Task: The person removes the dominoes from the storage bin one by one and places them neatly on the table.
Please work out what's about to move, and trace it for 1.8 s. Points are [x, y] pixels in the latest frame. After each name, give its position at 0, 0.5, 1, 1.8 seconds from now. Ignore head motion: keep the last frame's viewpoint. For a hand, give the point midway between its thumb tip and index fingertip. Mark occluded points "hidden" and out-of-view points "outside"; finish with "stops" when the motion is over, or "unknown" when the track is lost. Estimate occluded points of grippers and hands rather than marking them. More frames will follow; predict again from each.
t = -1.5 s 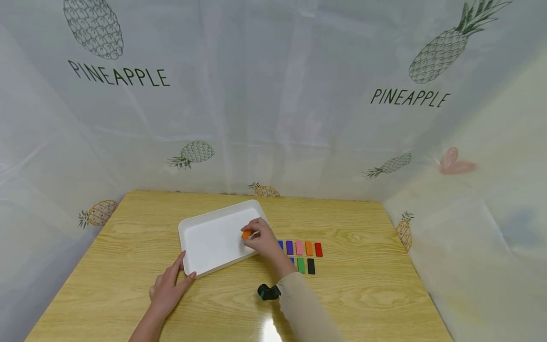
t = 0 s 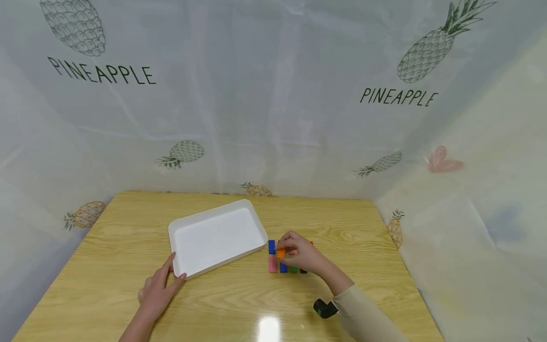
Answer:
orange domino: [281, 254] [302, 258] [312, 262] [313, 265]
right hand: [278, 259] [299, 263] [311, 268] [313, 272]

